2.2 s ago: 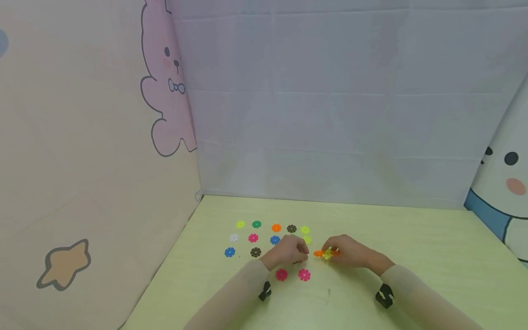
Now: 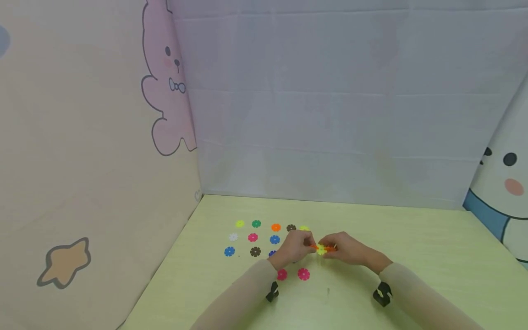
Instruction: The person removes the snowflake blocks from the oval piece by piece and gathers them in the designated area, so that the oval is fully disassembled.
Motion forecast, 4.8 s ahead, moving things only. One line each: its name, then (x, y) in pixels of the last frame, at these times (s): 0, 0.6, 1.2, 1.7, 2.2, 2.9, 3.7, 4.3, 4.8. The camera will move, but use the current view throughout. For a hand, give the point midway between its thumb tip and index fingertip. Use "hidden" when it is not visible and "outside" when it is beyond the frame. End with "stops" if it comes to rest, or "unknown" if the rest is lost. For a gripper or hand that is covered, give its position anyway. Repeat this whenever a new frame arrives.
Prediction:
orange snowflake block: (314, 247) (312, 248) (302, 245) (303, 246) (307, 254) (311, 257) stops
left hand: (314, 250) (312, 251) (302, 244) (301, 244) (306, 252) (309, 256) (303, 248) (311, 250) (316, 251)

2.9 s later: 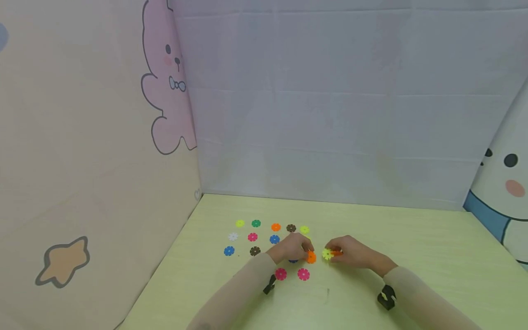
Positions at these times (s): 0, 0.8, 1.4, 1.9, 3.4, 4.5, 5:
yellow snowflake block: (328, 254) (327, 253) (323, 248) (321, 248) (317, 244) (313, 246) (314, 249)
orange snowflake block: (337, 253) (336, 253) (332, 250) (330, 248) (323, 243) (323, 245) (329, 244)
left hand: (309, 256) (303, 248) (311, 250) (315, 252) (315, 242) (312, 243) (314, 249)

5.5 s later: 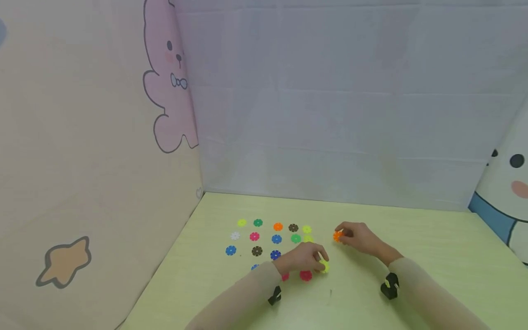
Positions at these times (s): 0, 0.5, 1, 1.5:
yellow snowflake block: (325, 266) (329, 273) stops
left hand: (325, 267) (329, 275) stops

